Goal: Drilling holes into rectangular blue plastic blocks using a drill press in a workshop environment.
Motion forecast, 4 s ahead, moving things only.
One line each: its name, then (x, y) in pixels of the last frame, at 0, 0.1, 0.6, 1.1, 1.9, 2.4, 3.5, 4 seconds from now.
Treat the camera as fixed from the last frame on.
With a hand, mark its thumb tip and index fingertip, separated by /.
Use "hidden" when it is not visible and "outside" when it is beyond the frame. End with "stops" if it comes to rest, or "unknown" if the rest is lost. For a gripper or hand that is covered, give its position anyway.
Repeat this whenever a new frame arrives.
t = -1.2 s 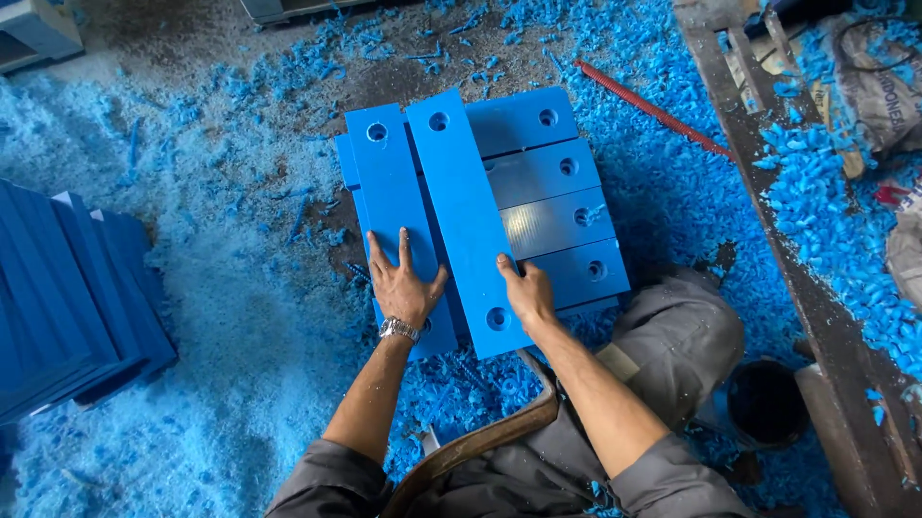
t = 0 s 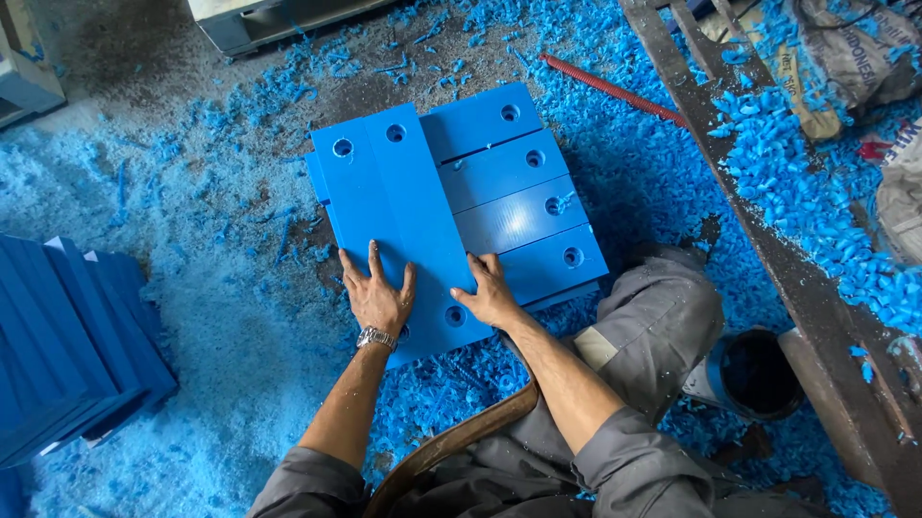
blue plastic block with two large countersunk holes: (425, 226) (426, 222) (450, 231) stops
blue plastic block with two small holes: hidden hidden hidden outside outside outside outside (691, 371)
left hand: (411, 266)/(369, 241) (412, 265)/(370, 240) (519, 278)/(508, 246) (735, 510)/(752, 489) outside outside outside (638, 403)/(747, 402)
right hand: (453, 291)/(468, 251) (453, 291)/(469, 253) (617, 333)/(631, 309) outside outside outside outside outside

